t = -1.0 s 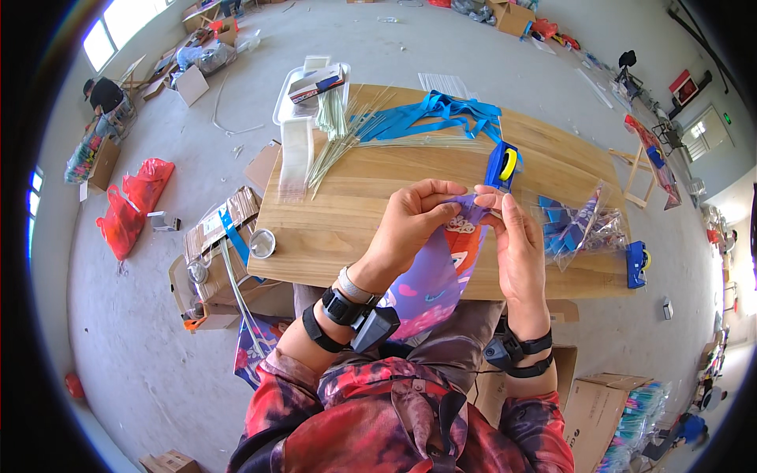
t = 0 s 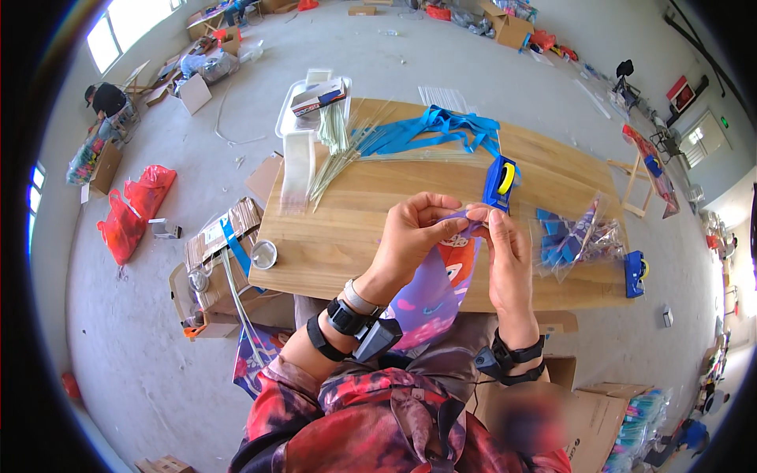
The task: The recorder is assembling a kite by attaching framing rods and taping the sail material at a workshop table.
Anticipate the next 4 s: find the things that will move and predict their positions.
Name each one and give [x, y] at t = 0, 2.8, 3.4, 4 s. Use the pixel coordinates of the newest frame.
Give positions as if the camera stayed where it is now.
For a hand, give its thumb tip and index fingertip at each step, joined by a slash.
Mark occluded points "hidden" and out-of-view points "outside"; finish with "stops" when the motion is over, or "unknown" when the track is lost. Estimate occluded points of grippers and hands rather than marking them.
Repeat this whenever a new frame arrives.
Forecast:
purple printed kite sail: [435, 281] [431, 188] [422, 197] [401, 233]
left hand: [460, 221]/[456, 206] [370, 156]/[379, 137] [366, 238]/[373, 222] [377, 308]/[387, 279]
right hand: [498, 213]/[471, 217] [544, 114]/[537, 116] [530, 250]/[526, 246] [475, 293]/[478, 290]

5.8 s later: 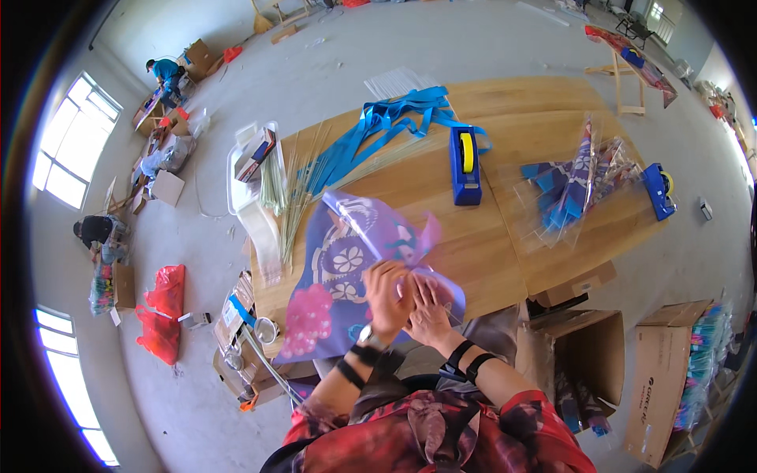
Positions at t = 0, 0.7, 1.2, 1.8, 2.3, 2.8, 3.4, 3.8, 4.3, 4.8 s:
purple printed kite sail: [355, 270] [359, 276] [365, 268] [399, 247] stops
thin white rod with connector: hidden hidden hidden hidden hidden hidden hidden [331, 225] [382, 305] [383, 316]
left hand: [407, 276]/[403, 272] [354, 282]/[353, 276] [338, 301]/[335, 300] [377, 307]/[364, 289] [378, 318]/[363, 294] [328, 310]/[313, 298] [310, 217]/[308, 214] [321, 245]/[320, 245] [358, 324]/[353, 329] [367, 325]/[359, 327]
right hand: [399, 318]/[405, 288] [403, 314]/[408, 292] [404, 313]/[413, 284] [442, 277]/[449, 246] [443, 277]/[447, 255] [441, 311]/[433, 285] [441, 315]/[433, 288] [440, 315]/[432, 288] [443, 304]/[441, 276] [463, 298]/[461, 280]

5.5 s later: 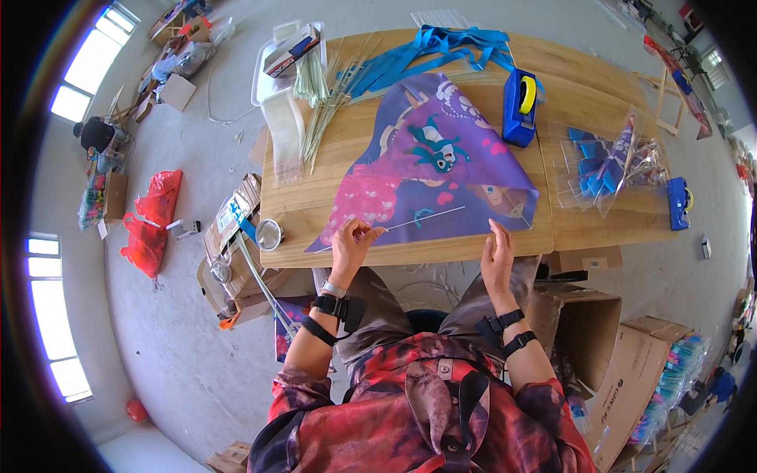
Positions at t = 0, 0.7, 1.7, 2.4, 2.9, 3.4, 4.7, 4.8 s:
left hand: [381, 230]/[368, 233] [388, 238]/[374, 239] [388, 237]/[377, 236] [364, 246]/[355, 234] [325, 265]/[307, 246] [329, 264]/[316, 245] [329, 264]/[309, 245] [328, 264]/[309, 245]
right hand: [491, 239]/[493, 221] [489, 240]/[488, 221] [472, 247]/[467, 229] [474, 248]/[467, 229] [475, 246]/[469, 228] [476, 246]/[469, 228] [477, 247]/[473, 224] [478, 246]/[476, 223]

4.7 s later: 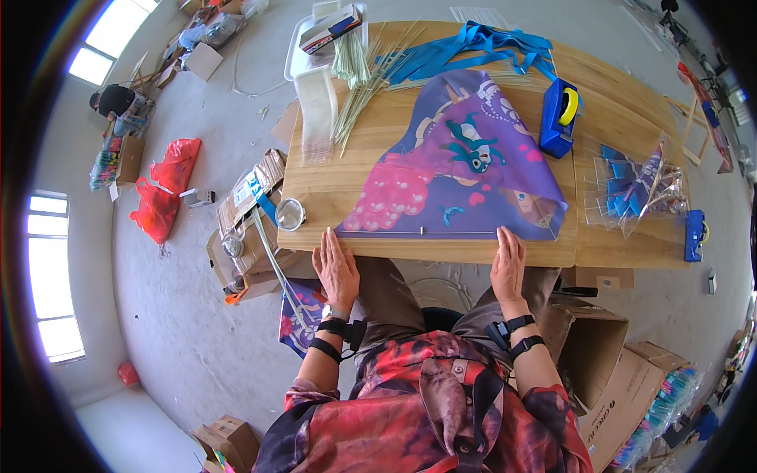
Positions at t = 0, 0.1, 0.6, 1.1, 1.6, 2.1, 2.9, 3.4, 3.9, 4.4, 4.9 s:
strip of clear tape: hidden hidden hidden hidden [557, 140] [550, 151] [540, 228] [539, 229] [539, 229] [519, 215] [412, 240]
left hand: [348, 251]/[330, 230] [348, 251]/[330, 230] [348, 252]/[330, 230] [371, 213]/[364, 190] [542, 153]/[543, 157] [536, 142]/[541, 148] [557, 145]/[552, 148] [554, 144]/[549, 147] [554, 145]/[550, 148] [486, 113]/[483, 111] [316, 225]/[315, 225]

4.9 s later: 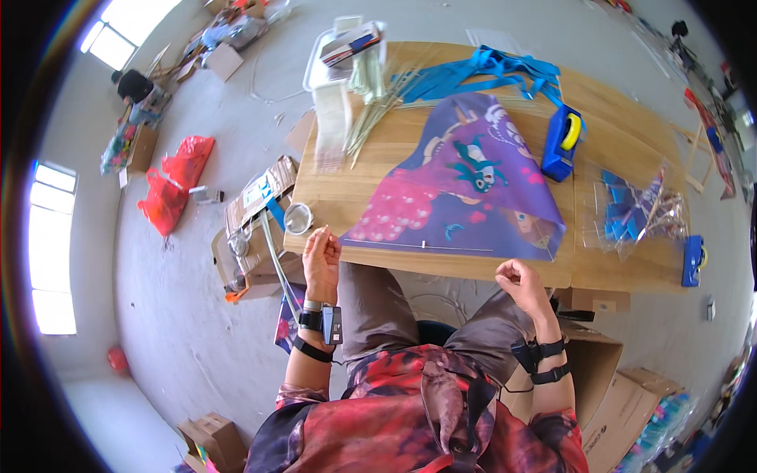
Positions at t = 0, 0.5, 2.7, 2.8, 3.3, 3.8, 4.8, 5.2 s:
left hand: [323, 231]/[322, 231] [326, 247]/[324, 244] [340, 245]/[330, 237] stops
right hand: [497, 277]/[500, 272] [505, 270]/[507, 268] [507, 253]/[517, 238] [507, 253]/[516, 239] [505, 252]/[515, 241] stops

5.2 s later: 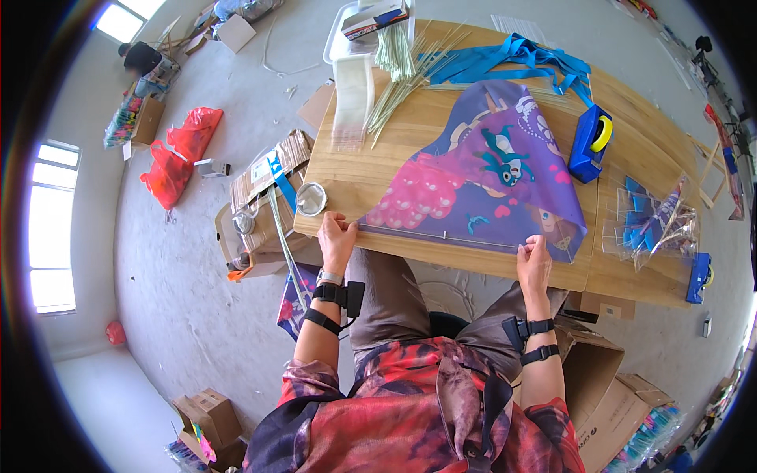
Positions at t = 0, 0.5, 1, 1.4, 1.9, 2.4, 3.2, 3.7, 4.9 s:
left hand: [354, 224]/[341, 218] [372, 246]/[365, 217] stops
right hand: [521, 246]/[530, 241] [521, 246]/[529, 241] [520, 246]/[528, 241] [517, 248]/[526, 241] [516, 247]/[524, 241] [517, 247]/[525, 243] [516, 246]/[527, 243] [534, 250]/[544, 245] [533, 270]/[528, 253]

